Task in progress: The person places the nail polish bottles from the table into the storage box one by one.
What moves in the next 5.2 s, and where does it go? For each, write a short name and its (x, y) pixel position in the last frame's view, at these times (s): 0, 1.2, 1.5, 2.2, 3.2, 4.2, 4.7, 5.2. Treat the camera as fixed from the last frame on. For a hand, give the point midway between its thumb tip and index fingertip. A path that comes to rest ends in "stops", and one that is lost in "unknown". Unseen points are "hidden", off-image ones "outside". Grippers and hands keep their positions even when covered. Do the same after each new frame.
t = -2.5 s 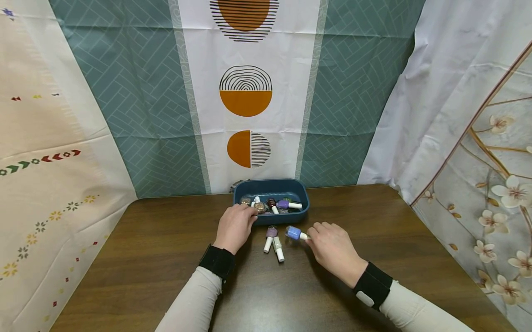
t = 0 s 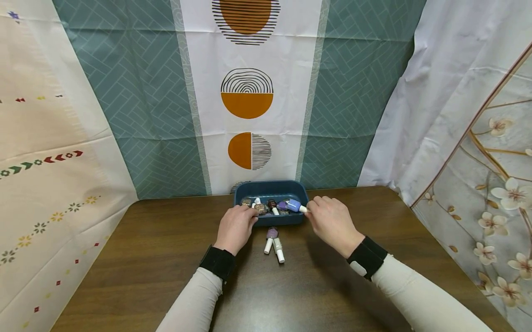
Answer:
blue nail polish bottle: (297, 207) (290, 193) (287, 193) (287, 195) (288, 199) stops
right hand: (307, 213) (299, 198) (297, 198) (296, 199) (296, 202) (297, 201) (289, 200) (283, 208)

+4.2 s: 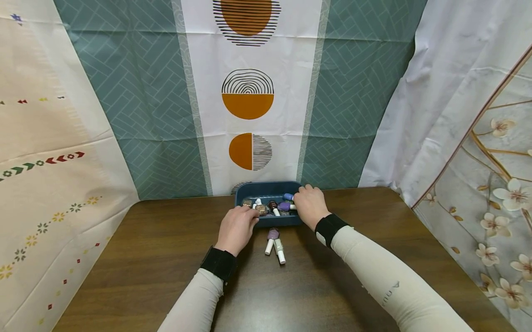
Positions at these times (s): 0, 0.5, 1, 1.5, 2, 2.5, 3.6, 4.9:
right hand: (298, 202) (290, 200) (284, 209) (282, 221) (279, 242) (280, 255) (281, 259) (285, 256)

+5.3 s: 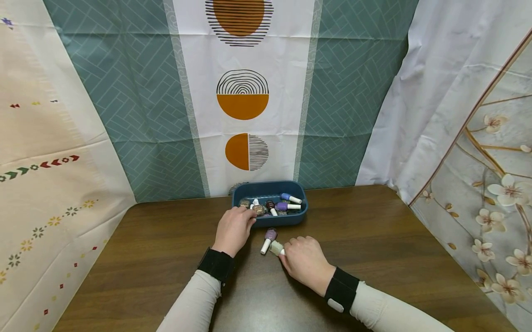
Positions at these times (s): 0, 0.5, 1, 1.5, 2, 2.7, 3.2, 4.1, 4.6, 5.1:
pale green nail polish bottle: (279, 249) (281, 245) (283, 236) (284, 225) (285, 220) (286, 211) (286, 205) (283, 206) stops
right hand: (283, 256) (285, 253) (288, 243) (290, 232) (290, 227) (290, 217) (290, 210) (287, 209) stops

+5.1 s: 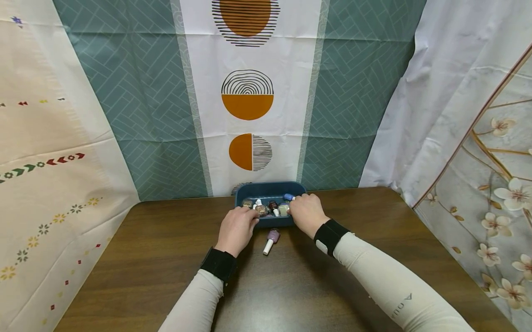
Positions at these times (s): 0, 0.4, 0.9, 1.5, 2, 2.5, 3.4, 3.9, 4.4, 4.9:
right hand: (289, 211) (290, 212) (290, 212) (291, 213) (290, 212) (290, 211) (284, 218) (281, 223) (277, 232) (273, 243)

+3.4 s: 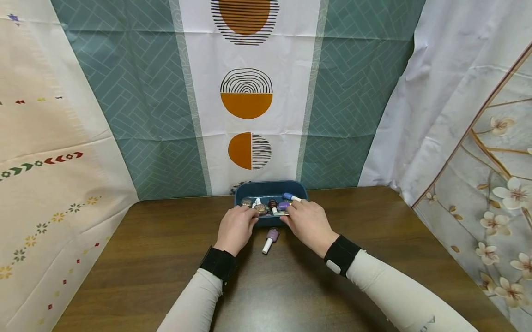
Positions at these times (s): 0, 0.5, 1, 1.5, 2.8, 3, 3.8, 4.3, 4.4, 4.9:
right hand: (283, 217) (280, 222) (276, 231) (272, 242) (276, 245) (277, 245) (277, 241) stops

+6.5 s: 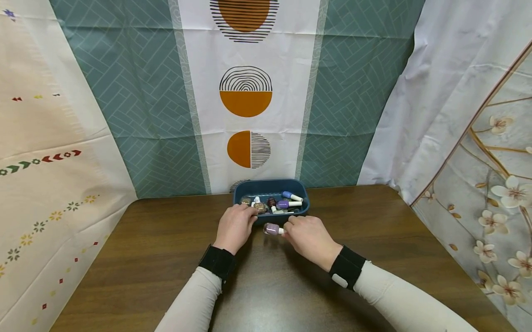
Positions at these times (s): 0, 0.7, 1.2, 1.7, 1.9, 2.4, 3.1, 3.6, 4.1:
mauve nail polish bottle: (276, 230) (276, 212) (278, 205) (278, 203) (279, 203) stops
right hand: (282, 234) (283, 217) (284, 210) (285, 208) (285, 208) stops

